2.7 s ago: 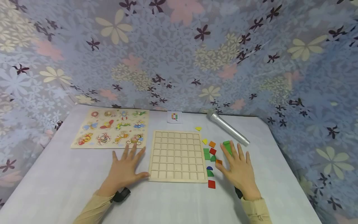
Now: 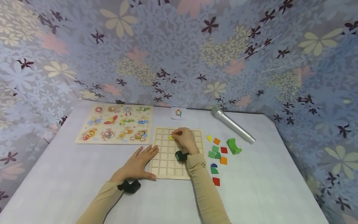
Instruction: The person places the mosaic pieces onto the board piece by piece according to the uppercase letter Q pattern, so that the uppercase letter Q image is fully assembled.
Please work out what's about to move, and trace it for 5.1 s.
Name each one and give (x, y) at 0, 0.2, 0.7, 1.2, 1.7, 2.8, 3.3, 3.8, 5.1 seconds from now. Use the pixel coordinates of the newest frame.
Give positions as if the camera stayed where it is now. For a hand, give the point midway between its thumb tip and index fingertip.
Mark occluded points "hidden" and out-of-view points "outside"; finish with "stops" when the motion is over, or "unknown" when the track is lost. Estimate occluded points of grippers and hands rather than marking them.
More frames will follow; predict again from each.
yellow quarter-circle mosaic piece: (209, 138) (209, 138) (209, 138) (210, 136) (208, 136) (185, 138) stops
red square mosaic piece: (224, 150) (224, 150) (224, 150) (224, 150) (224, 150) (224, 150) hidden hidden (199, 132)
right hand: (177, 135) (175, 136) (214, 131) (214, 135) (212, 136) (194, 134) (212, 131) (226, 148) (204, 132)

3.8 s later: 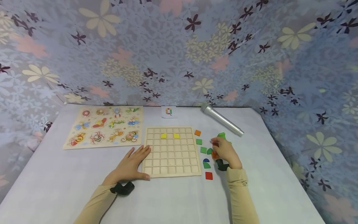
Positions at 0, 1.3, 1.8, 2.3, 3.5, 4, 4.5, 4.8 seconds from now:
red square mosaic piece: hidden (190, 130) (170, 135) stops
orange square mosaic piece: (197, 133) (197, 133) (197, 133) hidden (167, 136) (163, 140) stops
right hand: (216, 143) (194, 129) (174, 133) (194, 125) (173, 134) (166, 139) (193, 131) (213, 139)

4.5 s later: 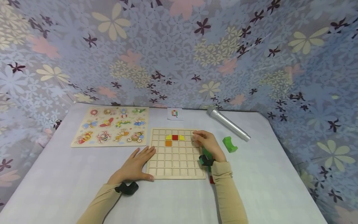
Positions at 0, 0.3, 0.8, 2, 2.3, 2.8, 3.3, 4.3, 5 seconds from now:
orange square mosaic piece: (215, 157) (215, 157) (213, 156) (170, 148) stops
light green square mosaic piece: (204, 143) (204, 143) (204, 143) (204, 143) (204, 143) (204, 143) (204, 142) (182, 144) (182, 143)
right hand: (198, 134) (218, 143) (214, 149) (175, 146) (173, 147) (205, 136) (208, 141) (188, 141) (209, 145)

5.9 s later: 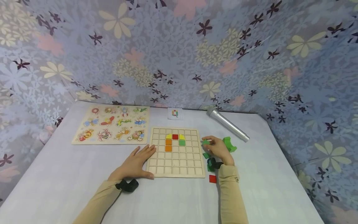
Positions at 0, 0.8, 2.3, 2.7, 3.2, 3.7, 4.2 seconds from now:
light green square mosaic piece: (206, 142) (182, 147) stops
dark green quarter-circle mosaic piece: (206, 156) hidden (208, 152) (204, 152) (184, 154) stops
right hand: (207, 142) (187, 145) (208, 150) (207, 147) (191, 151) (188, 153) (192, 149)

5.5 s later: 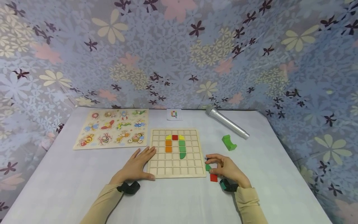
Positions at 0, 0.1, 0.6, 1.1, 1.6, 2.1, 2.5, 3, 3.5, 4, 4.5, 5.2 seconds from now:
dark green quarter-circle mosaic piece: (208, 168) (208, 168) (209, 167) (210, 162) (212, 157) (211, 157) (195, 148) (170, 153) (169, 155) stops
right hand: (212, 163) (211, 164) (211, 164) (212, 160) (217, 154) (215, 153) (199, 145) (177, 150) (174, 152) (174, 153) (175, 150) (218, 162)

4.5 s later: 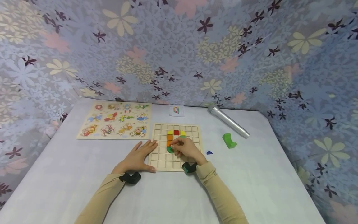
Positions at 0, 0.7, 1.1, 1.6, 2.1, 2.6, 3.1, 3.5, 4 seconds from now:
red square mosaic piece: (214, 174) (214, 174) (213, 168) (191, 144) (177, 151) stops
blue semicircle mosaic piece: (209, 152) (209, 152) (209, 152) (209, 152) (209, 152) (209, 152) (209, 152) (205, 147) (199, 147)
right hand: (176, 145) (219, 159) (216, 166) (196, 143) (182, 148) (193, 143) (210, 150) (208, 144) (203, 146)

